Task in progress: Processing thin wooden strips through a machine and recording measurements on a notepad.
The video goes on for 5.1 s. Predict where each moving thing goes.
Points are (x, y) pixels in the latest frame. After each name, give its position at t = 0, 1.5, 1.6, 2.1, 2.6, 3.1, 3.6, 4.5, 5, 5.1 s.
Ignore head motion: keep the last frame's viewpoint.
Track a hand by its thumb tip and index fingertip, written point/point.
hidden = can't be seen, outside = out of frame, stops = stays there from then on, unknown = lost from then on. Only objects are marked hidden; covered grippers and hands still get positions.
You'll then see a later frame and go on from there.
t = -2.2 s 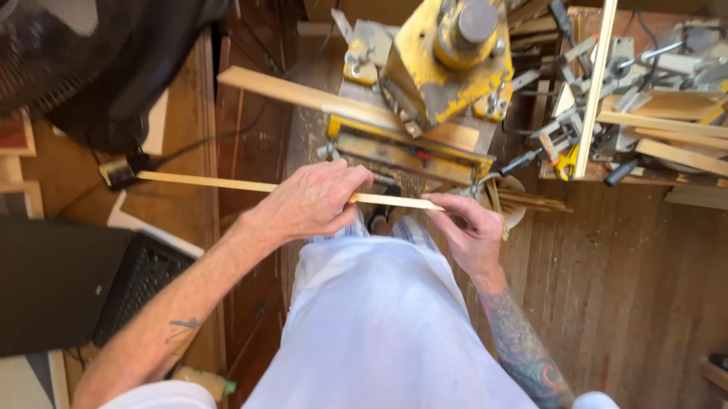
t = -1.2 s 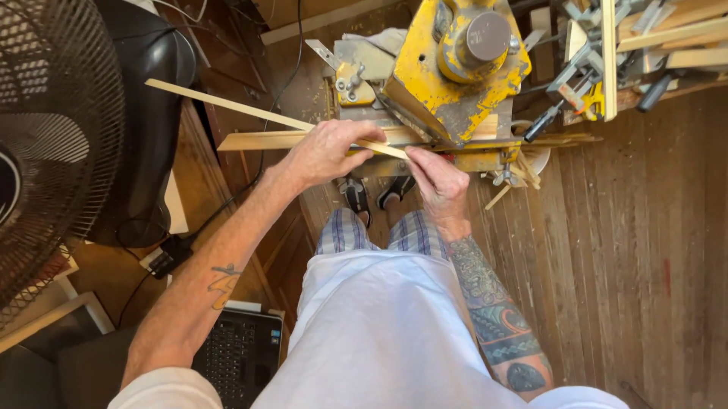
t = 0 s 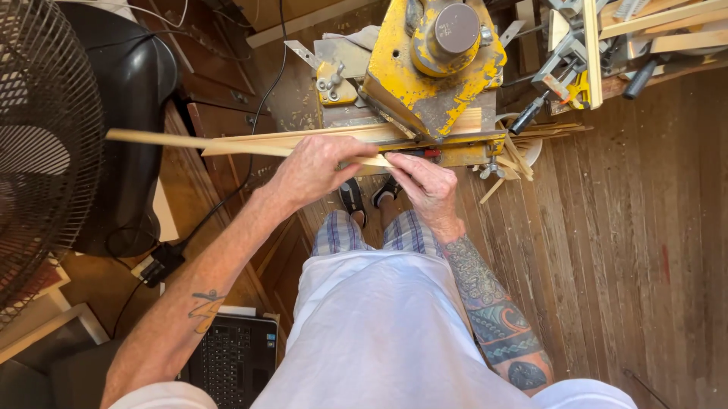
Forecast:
thin light wooden strip: (250, 148) (280, 127) (276, 128) stops
left hand: (360, 163)/(378, 151) (355, 125)/(365, 123) (357, 124)/(368, 124) (361, 124)/(372, 123) (354, 117)/(370, 115) (355, 116)/(366, 115) (356, 114)/(369, 115) (362, 127)/(367, 122) (367, 126)/(374, 121) (368, 126)/(375, 120)
right hand: (389, 166)/(387, 159) (504, 101)/(500, 96) (513, 92)/(507, 87) (514, 88)/(511, 96) (513, 87)/(510, 108) (516, 91)/(517, 113) (517, 91)/(516, 111) (514, 72)/(492, 106) stops

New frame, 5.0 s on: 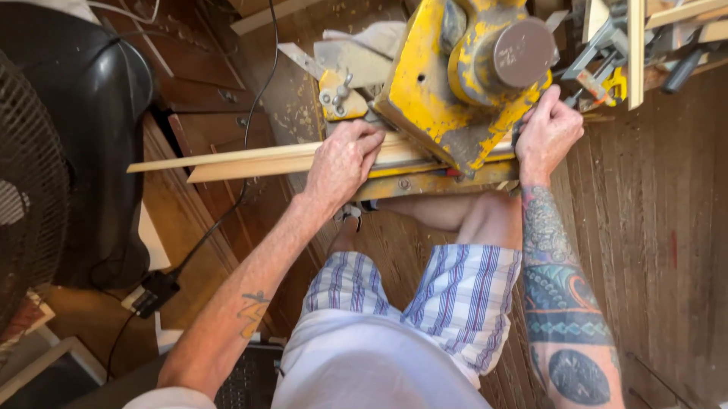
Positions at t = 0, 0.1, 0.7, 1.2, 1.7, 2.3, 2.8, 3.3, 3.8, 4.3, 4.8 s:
left hand: (379, 146)/(386, 139) (379, 147)/(387, 139) (381, 145)/(386, 138) (364, 138)/(379, 139) (366, 138)/(379, 140) (364, 138)/(377, 141) (373, 142)/(378, 138) (374, 146)/(377, 140) (374, 143)/(376, 141) (370, 141)/(381, 142) (363, 138)/(378, 138)

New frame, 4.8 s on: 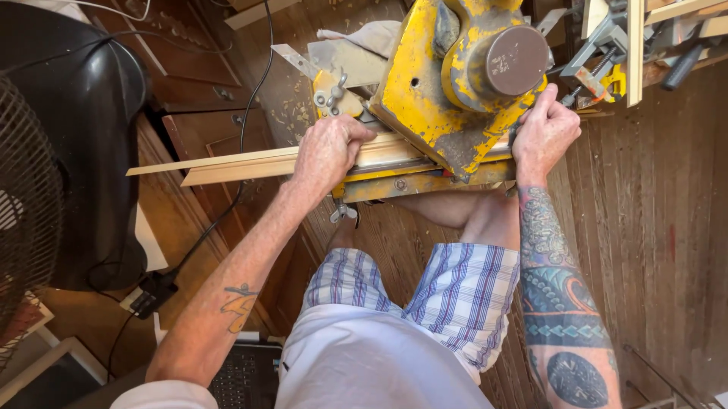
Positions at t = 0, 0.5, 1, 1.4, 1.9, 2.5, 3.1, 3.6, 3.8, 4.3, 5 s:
left hand: (357, 139)/(373, 139) (358, 139)/(371, 139) (359, 141)/(370, 138) (363, 140)/(375, 141) (371, 144)/(377, 144) (367, 149)/(375, 149) stops

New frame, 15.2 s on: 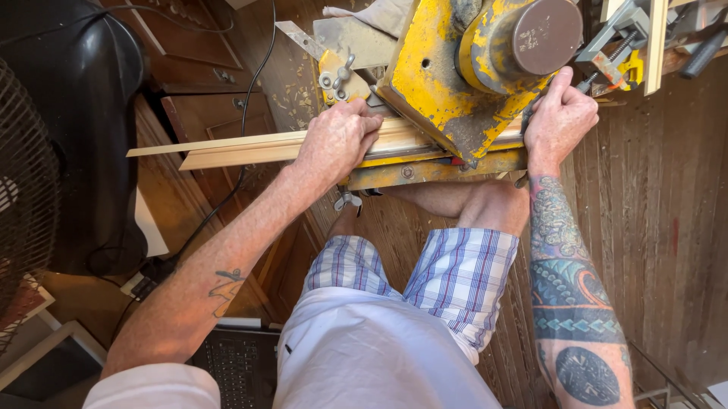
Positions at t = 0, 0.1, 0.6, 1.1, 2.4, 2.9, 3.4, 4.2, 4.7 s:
left hand: (381, 131)/(374, 132) (381, 131)/(371, 134) (380, 120)/(363, 130) (379, 129)/(369, 131) (379, 132)/(376, 127) (369, 140)/(376, 122) stops

